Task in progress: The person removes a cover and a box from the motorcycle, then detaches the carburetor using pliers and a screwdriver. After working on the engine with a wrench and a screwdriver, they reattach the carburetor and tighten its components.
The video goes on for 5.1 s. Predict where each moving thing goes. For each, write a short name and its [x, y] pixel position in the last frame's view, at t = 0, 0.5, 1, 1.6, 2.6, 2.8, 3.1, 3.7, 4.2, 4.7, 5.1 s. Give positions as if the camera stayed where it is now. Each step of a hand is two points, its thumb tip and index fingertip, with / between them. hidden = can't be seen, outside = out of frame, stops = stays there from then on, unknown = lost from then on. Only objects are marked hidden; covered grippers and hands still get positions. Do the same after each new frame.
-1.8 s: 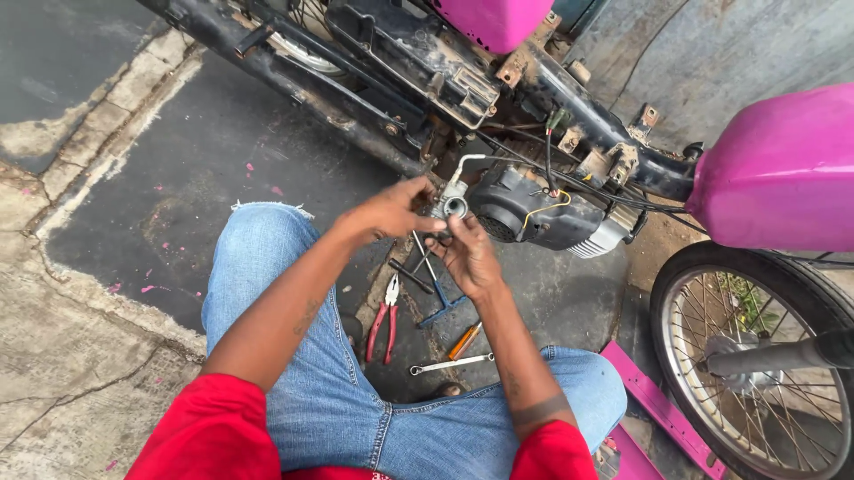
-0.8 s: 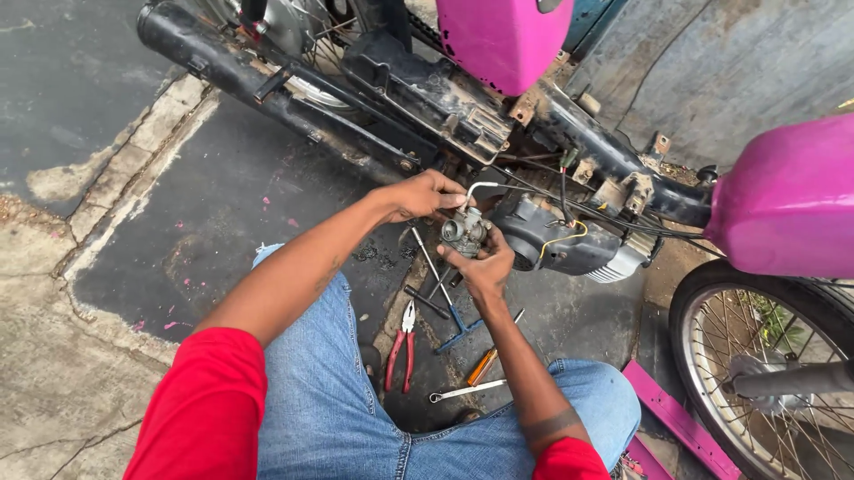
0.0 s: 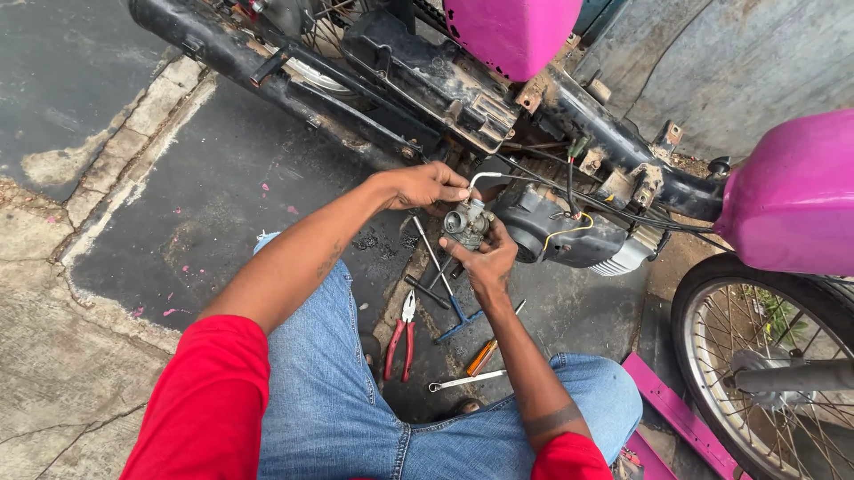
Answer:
grey metal carburetor: [467, 223] [467, 223] [469, 221] [467, 223] [467, 222] [450, 243] [461, 277] [671, 342] outside [608, 442] hidden
throttle cable with bent metal elbow and slide: [479, 176] [479, 175] [484, 172] [479, 174] [481, 172] [481, 156] [472, 163] [471, 148] [469, 150] [491, 151] [468, 168]
left hand: [469, 193]/[479, 199] [468, 181]/[477, 187] [472, 187]/[473, 190] [475, 189]/[468, 192] [477, 184]/[475, 194] [475, 171]/[473, 177] [468, 174]/[463, 173] [462, 174]/[451, 169] [456, 180]/[451, 163] [478, 189]/[469, 167] [464, 185]/[450, 174]
right hand: [446, 239]/[478, 210] [445, 237]/[476, 211] [445, 237]/[476, 211] [446, 238]/[471, 212] [448, 239]/[469, 216] [438, 267]/[448, 239] [438, 313]/[453, 242] [616, 354]/[701, 327] [610, 477]/outside [601, 440]/[626, 446] [680, 396]/[695, 400]

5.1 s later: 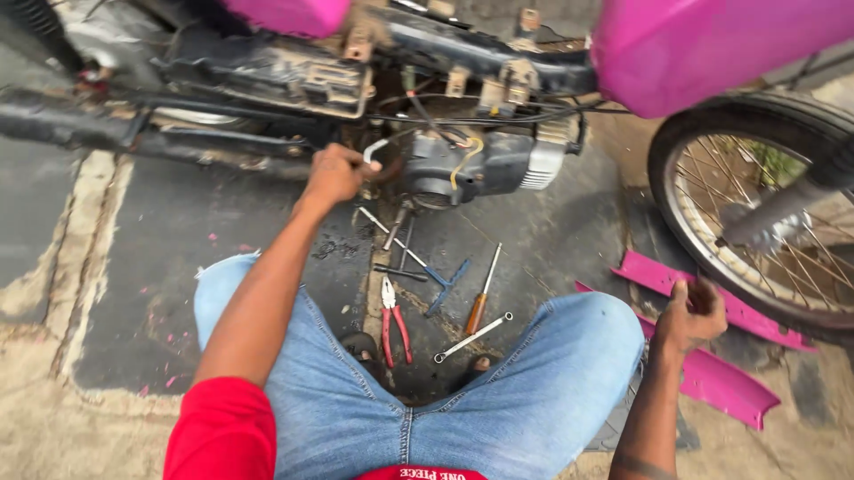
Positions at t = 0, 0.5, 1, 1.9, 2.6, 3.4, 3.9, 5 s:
throttle cable with bent metal elbow and slide: [372, 148] [381, 158] [380, 134] [378, 71] hidden hidden hidden [481, 101]
left hand: [378, 165]/[364, 160] [385, 178]/[367, 165] [384, 168]/[367, 154] [334, 121]/[322, 106] [377, 145]/[365, 137] [379, 156]/[367, 139] [386, 169]/[371, 148] [471, 102]/[458, 87]
right hand: [680, 284]/[697, 282] [422, 156]/[419, 140] [398, 183]/[400, 172] [530, 124]/[536, 114] [649, 184]/[626, 186] [564, 131]/[580, 111] [643, 183]/[663, 187] [532, 159]/[537, 152]

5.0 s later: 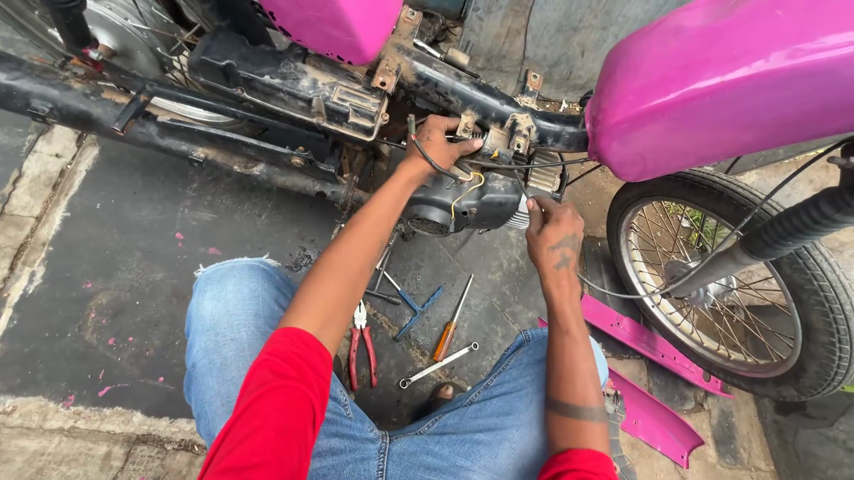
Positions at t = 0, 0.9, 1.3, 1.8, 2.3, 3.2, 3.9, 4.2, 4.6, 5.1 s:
throttle cable with bent metal elbow and slide: [488, 144] [462, 131] [422, 135] [393, 83] [413, 76] [392, 88] stops
black engine wire with green connector: [420, 149] [420, 149] [420, 149] [420, 149] [420, 149] [401, 237] [400, 237] hidden hidden hidden
left hand: [482, 144]/[470, 128] [437, 143]/[432, 130] [389, 157]/[382, 140] [373, 82]/[376, 67] [359, 117]/[367, 106] [379, 163]/[385, 140] [383, 224]/[385, 192] [376, 250]/[392, 207] [379, 271]/[392, 228] [431, 267]/[412, 240]
right hand: [531, 203]/[534, 198] [532, 202]/[545, 190] [536, 201]/[555, 190] [525, 186]/[534, 185] [514, 193]/[524, 191] [433, 216]/[439, 202] [415, 284]/[421, 272] [408, 299]/[402, 295] [395, 289]/[398, 286] [466, 345]/[469, 346]

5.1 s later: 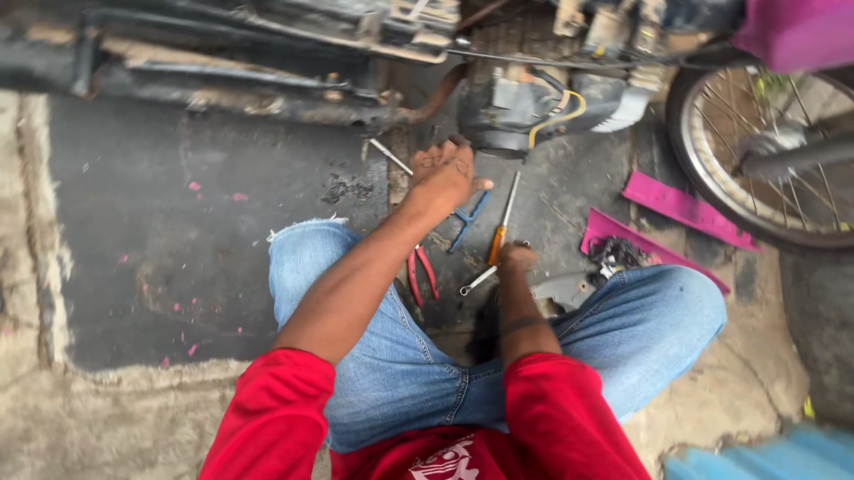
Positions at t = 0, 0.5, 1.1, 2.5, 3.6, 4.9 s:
silver double-ended ring wrench: [491, 269] [500, 264] [561, 243] [523, 184] [542, 178] [560, 163]
black engine wire with green connector: hidden hidden [465, 104] [470, 172] stops
left hand: [494, 183]/[462, 151] [494, 164]/[463, 137] [462, 130]/[450, 104] [486, 151]/[488, 152] [466, 134]/[458, 112] [472, 127]/[482, 116]
right hand: [507, 241]/[510, 242] [503, 254]/[501, 255] [548, 234]/[531, 227] [516, 188]/[516, 172] [514, 161]/[514, 151] [528, 147]/[535, 136]

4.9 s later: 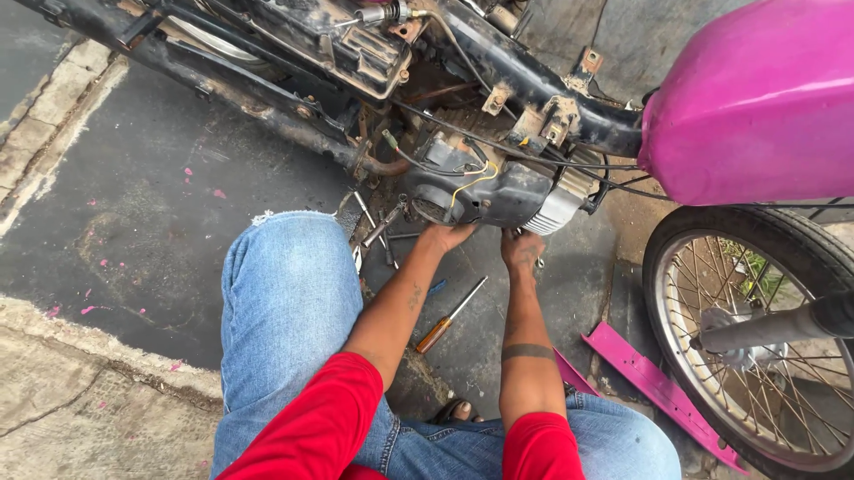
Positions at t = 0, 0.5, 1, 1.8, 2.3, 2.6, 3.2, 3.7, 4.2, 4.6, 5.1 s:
silver double-ended ring wrench: [523, 241] [519, 249] [525, 244] [547, 226] [518, 250] [515, 247] [519, 240] [545, 229] [540, 228] [531, 234] hidden
left hand: [461, 193]/[472, 188] [483, 204]/[484, 206] [472, 206]/[468, 208] [474, 206]/[471, 202] [472, 206]/[469, 199] [467, 205]/[468, 198] [470, 210]/[468, 206] [471, 207]/[470, 203] [471, 205]/[468, 197] [466, 205]/[462, 198] [468, 225]/[466, 217]
right hand: [503, 224]/[512, 219] [504, 231]/[513, 227] [494, 228]/[511, 228] [520, 225]/[535, 204] [504, 234]/[520, 230] [494, 236]/[507, 230] [521, 234]/[517, 241] [535, 223]/[536, 222] [549, 222]/[546, 208] [535, 230]/[533, 222] [517, 233]/[525, 220]

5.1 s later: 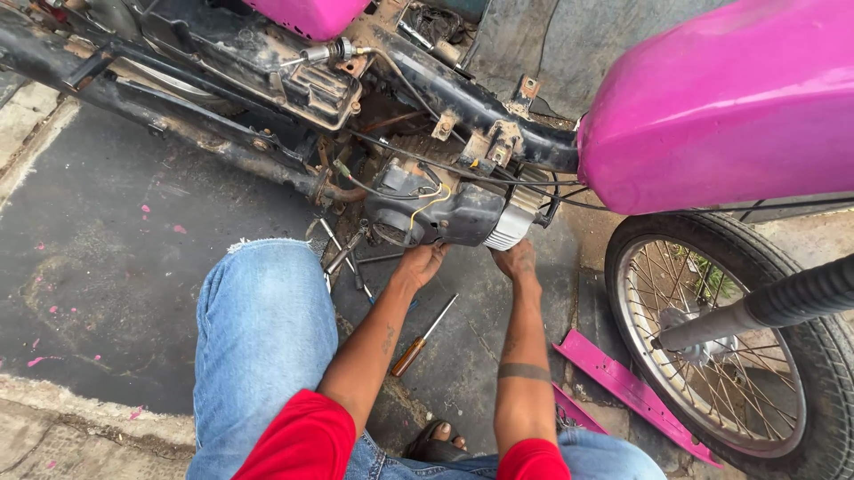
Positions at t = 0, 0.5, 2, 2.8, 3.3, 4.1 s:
silver double-ended ring wrench: hidden hidden [474, 271] [426, 277] [493, 244] [454, 266]
left hand: [445, 237]/[442, 230] [430, 238]/[441, 221] [440, 228]/[442, 224] [440, 228]/[446, 224] [428, 221]/[434, 217] [431, 216]/[434, 213]
right hand: [493, 241]/[499, 228] [481, 246]/[487, 236] [459, 259]/[466, 249] [422, 267]/[432, 261] [481, 241]/[483, 236] [445, 264]/[456, 261]

